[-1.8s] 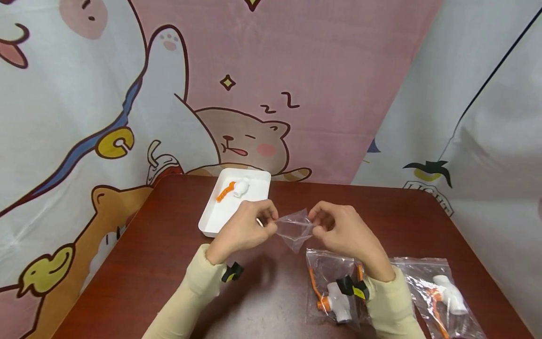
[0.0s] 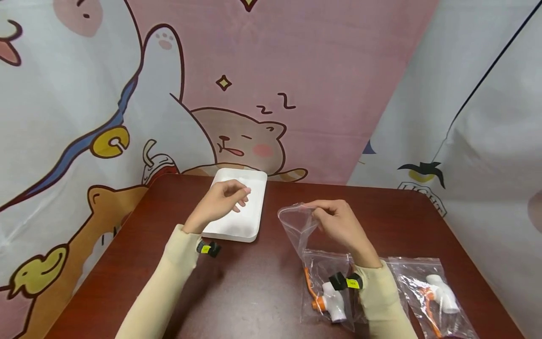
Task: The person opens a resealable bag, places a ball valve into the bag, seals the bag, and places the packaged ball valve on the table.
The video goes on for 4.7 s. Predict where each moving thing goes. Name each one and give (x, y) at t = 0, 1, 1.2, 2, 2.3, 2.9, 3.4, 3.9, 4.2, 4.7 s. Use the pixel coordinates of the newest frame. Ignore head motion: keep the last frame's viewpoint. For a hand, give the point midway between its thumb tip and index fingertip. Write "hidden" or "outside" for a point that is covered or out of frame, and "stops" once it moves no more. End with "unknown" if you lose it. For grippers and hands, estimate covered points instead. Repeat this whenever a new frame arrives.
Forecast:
white ball valve with orange handle: hidden hidden hidden hidden (243, 177) (247, 171) (255, 174) (267, 176) (276, 182) (291, 201)
left hand: (256, 194) (247, 184) (246, 186) (247, 186) (251, 181) (256, 171) (265, 170) (276, 171) (284, 179) (300, 198)
right hand: (315, 211) (315, 214) (314, 215) (314, 216) (314, 216) (313, 216) (311, 214) (309, 213) (309, 214) (307, 219)

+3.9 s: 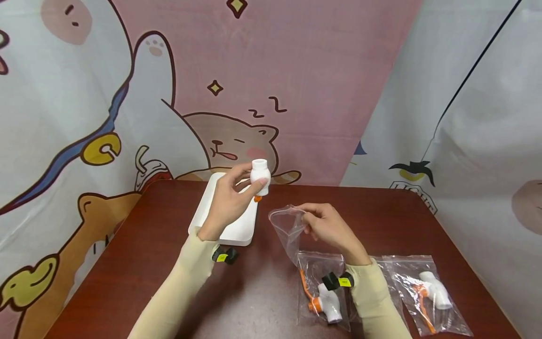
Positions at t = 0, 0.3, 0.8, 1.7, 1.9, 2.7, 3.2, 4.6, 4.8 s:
clear resealable plastic bag: (288, 232) (287, 232) (285, 238) (285, 243) (286, 242) (288, 238) (285, 239) (273, 238) (273, 240)
white ball valve with orange handle: (260, 179) (268, 184) (284, 203) (291, 221) (293, 224) (289, 235) (287, 242) (276, 242) (278, 244)
left hand: (269, 174) (276, 181) (293, 199) (301, 227) (303, 230) (297, 233) (288, 221) (260, 222) (256, 226)
right hand: (303, 215) (303, 216) (301, 220) (298, 221) (299, 220) (298, 218) (295, 221) (295, 234) (297, 233)

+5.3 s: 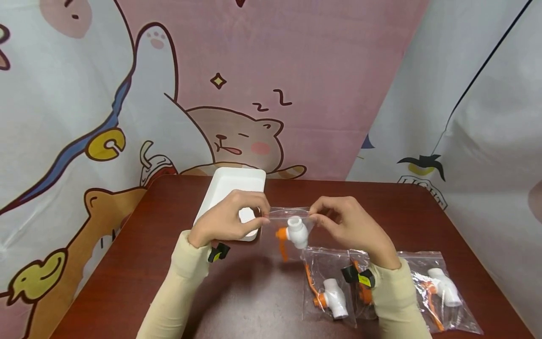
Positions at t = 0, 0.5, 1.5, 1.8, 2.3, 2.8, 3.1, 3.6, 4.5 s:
clear resealable plastic bag: (288, 234) (289, 229) (290, 225) (288, 226) (281, 223) (281, 233) (284, 231) (281, 230) (280, 231)
white ball valve with orange handle: (294, 234) (296, 230) (301, 225) (298, 226) (284, 225) (287, 235) (291, 232) (287, 232) (286, 235)
left hand: (274, 223) (276, 213) (278, 206) (277, 207) (285, 204) (292, 212) (295, 213) (293, 212) (290, 209)
right hand: (317, 221) (318, 218) (322, 209) (322, 210) (315, 208) (297, 215) stops

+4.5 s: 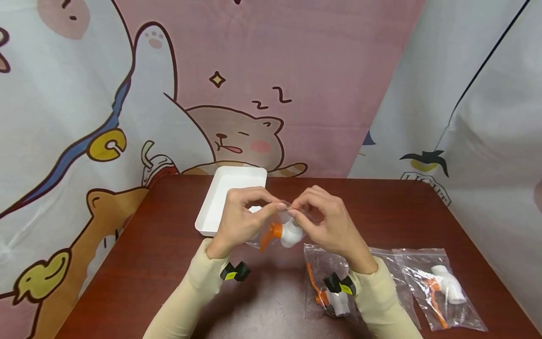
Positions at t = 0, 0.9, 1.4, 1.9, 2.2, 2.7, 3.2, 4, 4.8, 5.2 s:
clear resealable plastic bag: (280, 229) (280, 222) (277, 217) (275, 216) (275, 218) (280, 232) (281, 234) (270, 218) (276, 225) (274, 248)
white ball valve with orange handle: (286, 233) (284, 226) (280, 222) (278, 219) (277, 220) (283, 235) (287, 238) (271, 220) (283, 224) (283, 247)
left hand: (290, 207) (279, 198) (271, 194) (267, 191) (275, 197) (296, 212) (293, 210) (266, 190) (268, 190) (269, 215)
right hand: (297, 213) (303, 212) (307, 211) (312, 211) (312, 212) (294, 218) (296, 216) (308, 215) (313, 204) (307, 224)

